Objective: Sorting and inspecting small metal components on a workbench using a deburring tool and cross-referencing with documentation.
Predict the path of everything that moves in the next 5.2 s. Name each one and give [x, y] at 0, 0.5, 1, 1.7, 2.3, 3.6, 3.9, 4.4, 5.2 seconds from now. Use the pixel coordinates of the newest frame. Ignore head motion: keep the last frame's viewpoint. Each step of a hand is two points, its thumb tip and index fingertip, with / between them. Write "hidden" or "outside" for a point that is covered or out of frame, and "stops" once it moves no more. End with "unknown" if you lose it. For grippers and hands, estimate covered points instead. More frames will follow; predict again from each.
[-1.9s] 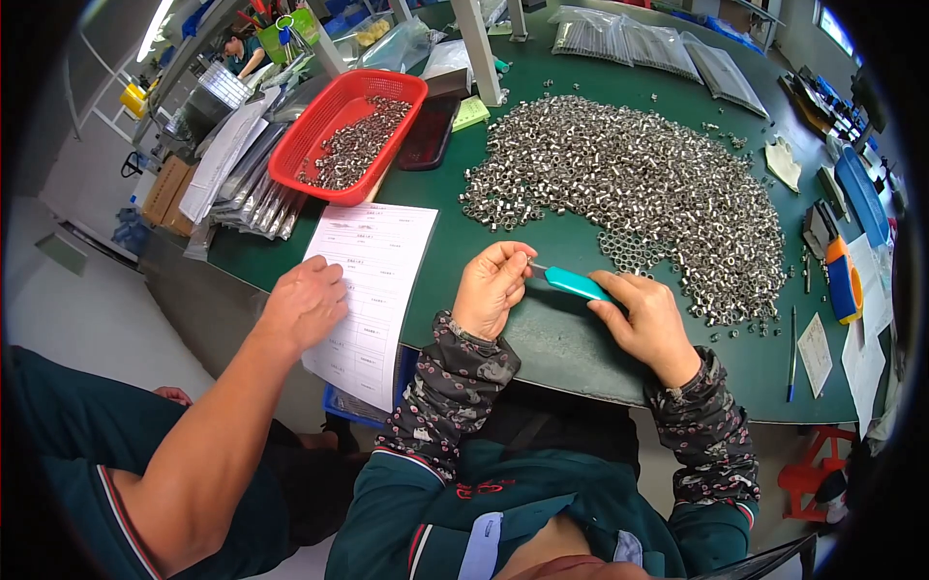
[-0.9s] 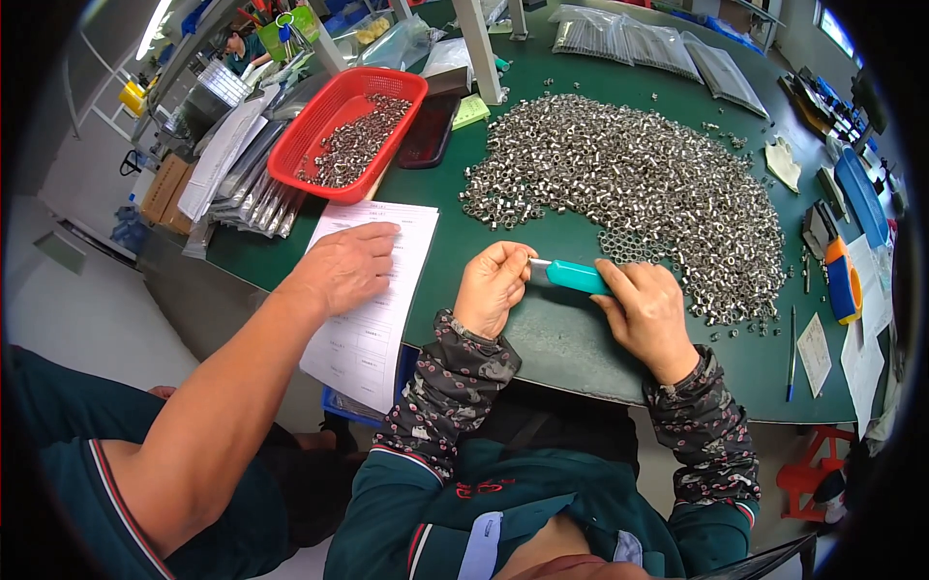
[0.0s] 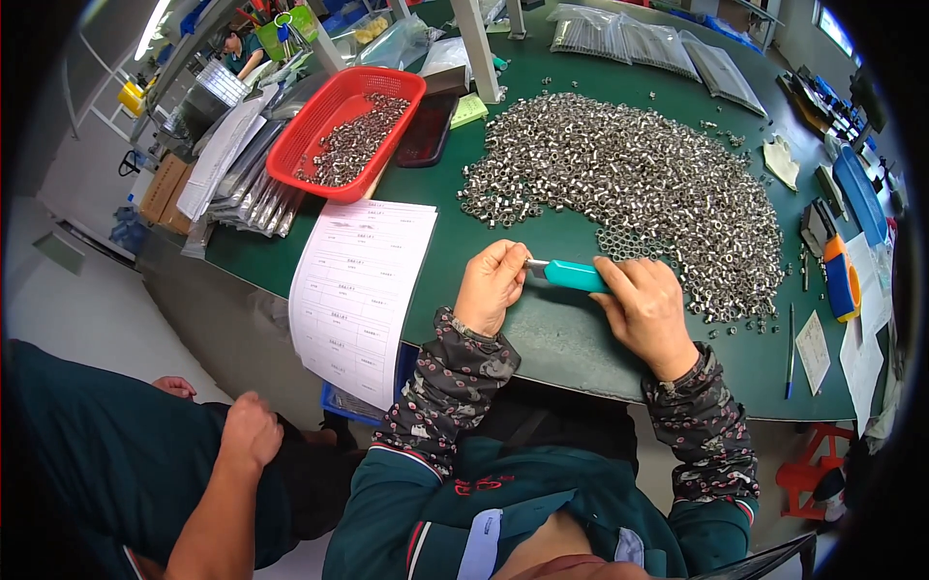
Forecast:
teal utility knife: [577, 277] [577, 278] [587, 271] [599, 263] [582, 277] [580, 273] hidden hidden [616, 309]
left hand: [519, 247]/[528, 261] [522, 247]/[526, 269] [534, 258]/[534, 278] [533, 257]/[538, 272] [523, 253]/[528, 246] [524, 252]/[533, 257] [524, 251]/[532, 258] [525, 250]/[533, 260] [518, 240]/[527, 244]

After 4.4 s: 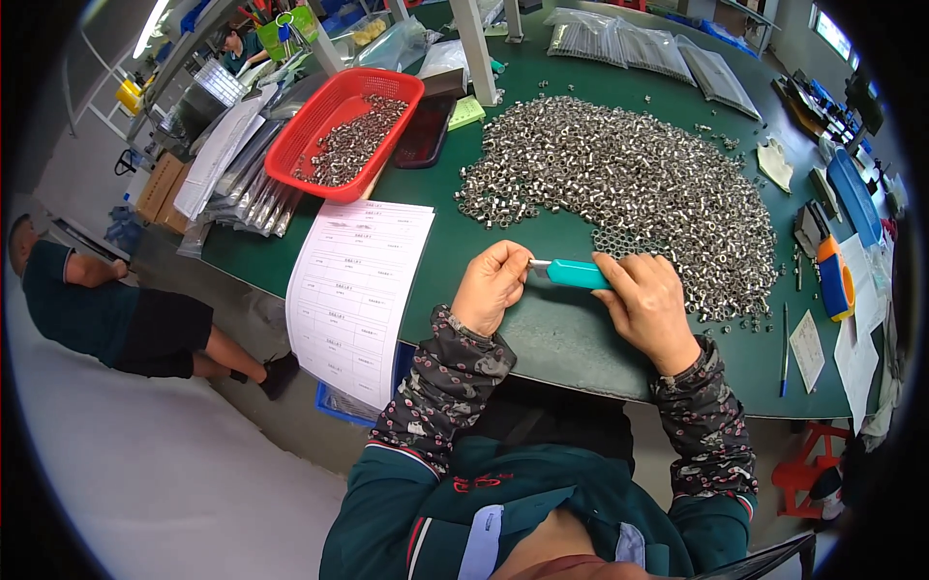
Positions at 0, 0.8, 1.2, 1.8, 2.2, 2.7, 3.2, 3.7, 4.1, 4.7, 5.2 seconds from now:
teal utility knife: hidden [611, 309] [618, 323] [623, 327] [630, 322] [629, 322] [628, 320] [616, 326] [607, 321] [590, 340] [576, 340]
laminated printed sheet with smudge: [356, 294] [356, 294] [356, 294] [356, 294] [356, 294] [350, 300] [282, 302] [137, 189] outside hidden hidden
laminated printed sheet: hidden hidden hidden hidden hidden hidden [395, 281] [240, 44] hidden hidden outside
left hand: [521, 251]/[529, 261] [514, 241]/[523, 245] [530, 253]/[543, 261] [287, 82]/[314, 82] [255, 326]/[239, 314] [313, 371]/[328, 344] [264, 373]/[251, 351] [147, 310]/[129, 283] [177, 54]/[173, 33] unknown

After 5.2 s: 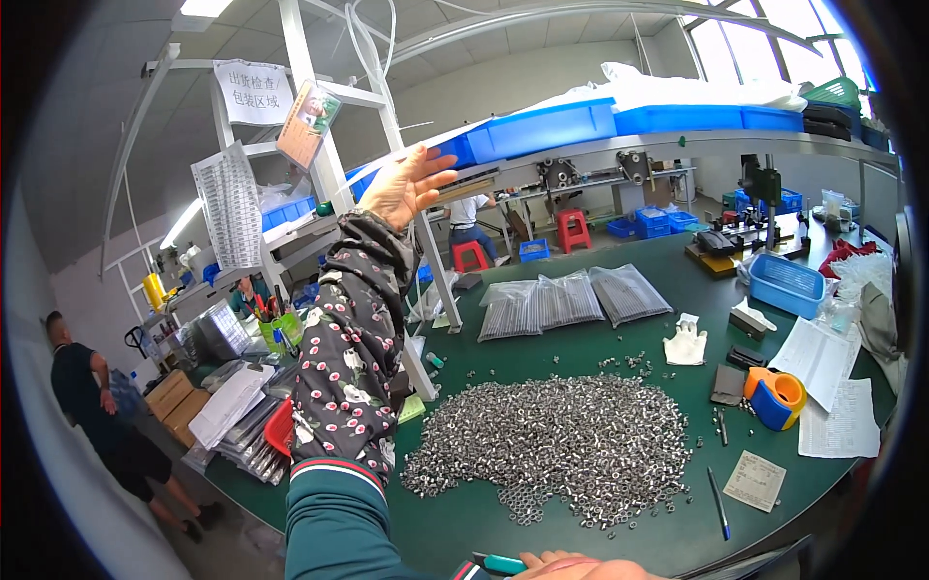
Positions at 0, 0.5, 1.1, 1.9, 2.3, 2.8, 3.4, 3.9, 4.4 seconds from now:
teal utility knife: [505, 564] [508, 563] [556, 511] [573, 483] [497, 478] [460, 473] [508, 324] [458, 148] [616, 339]
laminated printed sheet with smudge: [421, 145] [436, 462] [436, 462] [436, 462] [436, 462] [441, 446] [369, 379] [369, 417] [387, 421]
laminated printed sheet: [501, 117] [501, 117] [501, 117] [501, 117] [501, 117] [501, 117] [501, 117] [501, 117] [459, 262]
left hand: [416, 139]/[438, 153] [417, 156]/[438, 179] [394, 553]/[397, 557] [471, 535]/[443, 491] [461, 523]/[445, 491] [433, 502]/[427, 469] [364, 458]/[355, 419] [349, 460]/[352, 446] [375, 452]/[381, 437]
right hand: [531, 574]/[529, 557] [534, 576]/[531, 555] [557, 541]/[569, 513] [543, 513]/[570, 475] [512, 500]/[503, 464] [480, 475]/[464, 461] [470, 364]/[473, 348] [440, 182]/[454, 137] [562, 338]/[569, 292]

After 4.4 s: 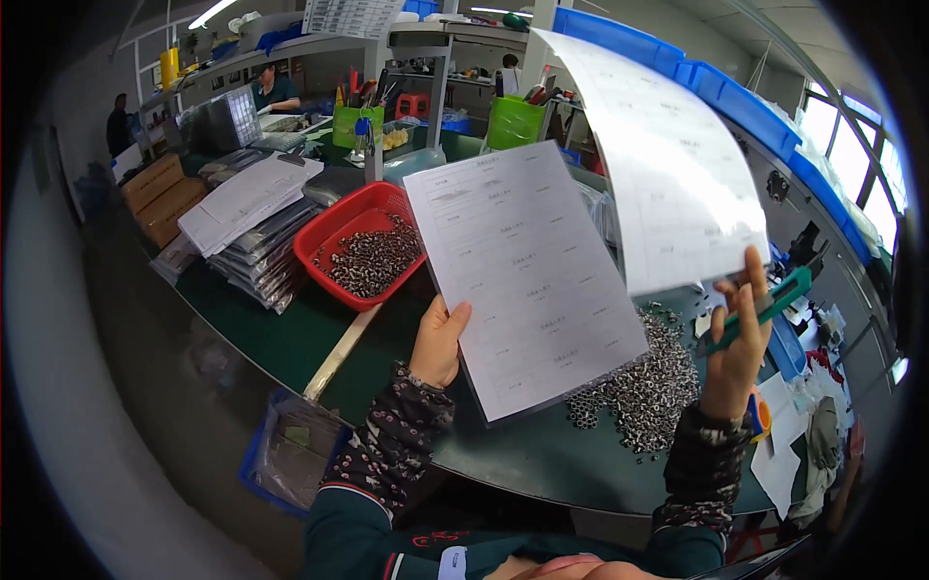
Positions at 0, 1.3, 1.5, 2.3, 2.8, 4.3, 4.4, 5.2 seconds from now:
teal utility knife: [766, 307] [670, 437] [665, 448] [779, 509] [773, 514] [747, 491] [748, 491] [741, 484]
laminated printed sheet with smudge: [523, 278] [581, 302] [643, 256] hidden hidden hidden hidden hidden
laminated printed sheet: [672, 167] [618, 328] [652, 310] [790, 386] [770, 469] stops
left hand: [462, 306]/[469, 289] [539, 361]/[540, 319] [590, 360]/[602, 308] [752, 424]/[762, 385] [545, 497]/[560, 476] [419, 458]/[416, 453] [421, 458]/[418, 452] [492, 511]/[511, 498]
right hand: [737, 284]/[743, 252] [645, 432]/[695, 416] [654, 436]/[666, 421] [778, 483]/[782, 479] [761, 504]/[759, 510] [740, 492]/[742, 496] [740, 491]/[743, 495] [731, 488]/[737, 490]

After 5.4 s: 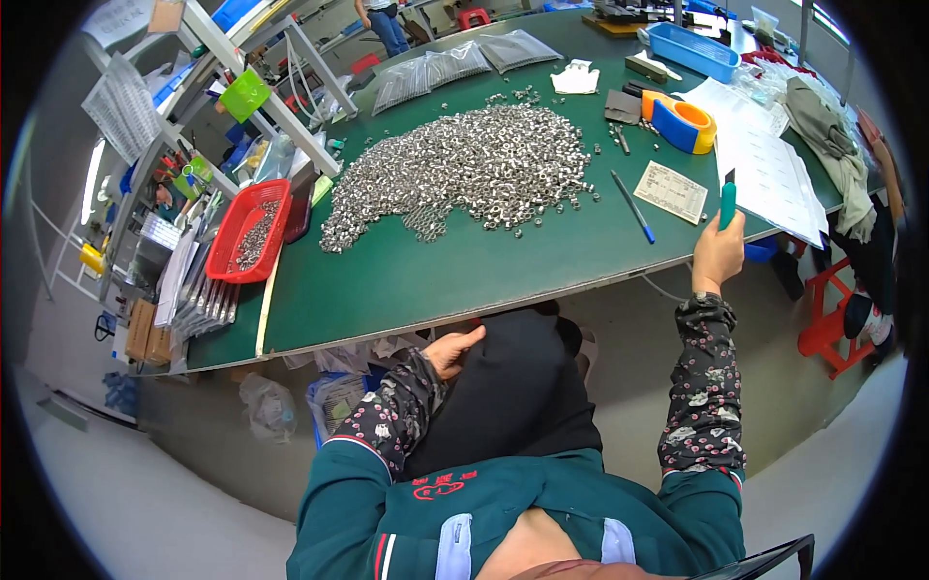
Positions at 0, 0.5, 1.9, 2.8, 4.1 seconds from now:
teal utility knife: [727, 204] [727, 204] [531, 194] [522, 184] [521, 166]
left hand: [478, 328]/[492, 338] [505, 348]/[514, 329] [443, 173]/[442, 162] [418, 207]/[421, 196] [387, 310]/[373, 293]
right hand: [718, 218]/[730, 216] [719, 213]/[729, 214] [535, 190]/[524, 177] [533, 190]/[520, 175] [529, 172]/[520, 159]

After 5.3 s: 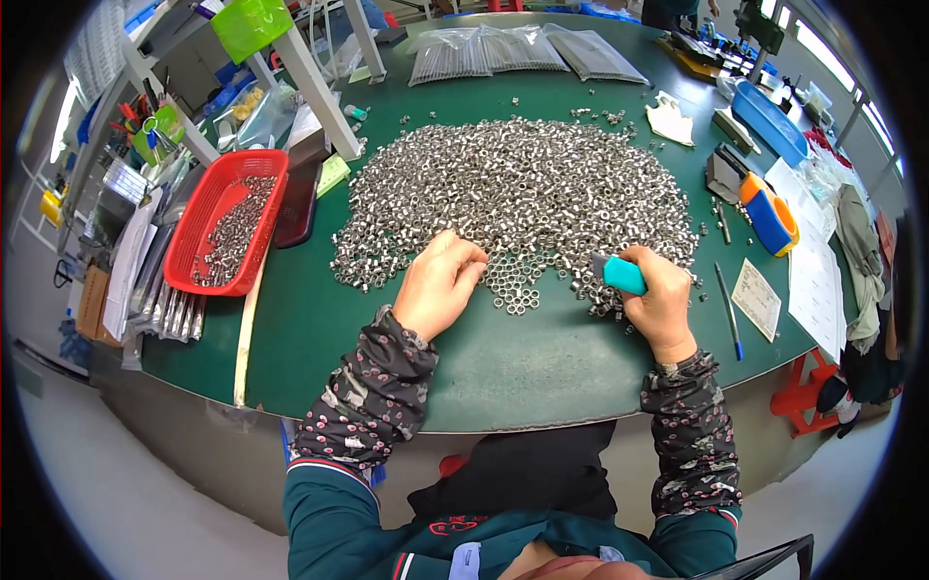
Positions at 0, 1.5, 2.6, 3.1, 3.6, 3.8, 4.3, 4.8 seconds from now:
teal utility knife: [624, 275] [634, 271] [602, 233] [515, 277] [500, 286] stops
small metal ring: hidden [488, 301] [477, 282] [453, 263] [447, 258] [449, 261] stops
left hand: [478, 265]/[479, 257] [485, 309]/[482, 300] [473, 291]/[468, 280] [444, 262]/[453, 256] [438, 253]/[450, 254] [441, 255]/[453, 257] [445, 258]/[455, 262] [444, 257]/[453, 265]
right hand: [634, 281]/[628, 261] [635, 276]/[633, 260] [587, 246]/[591, 215] [528, 304]/[531, 270] [521, 309]/[516, 277] stops

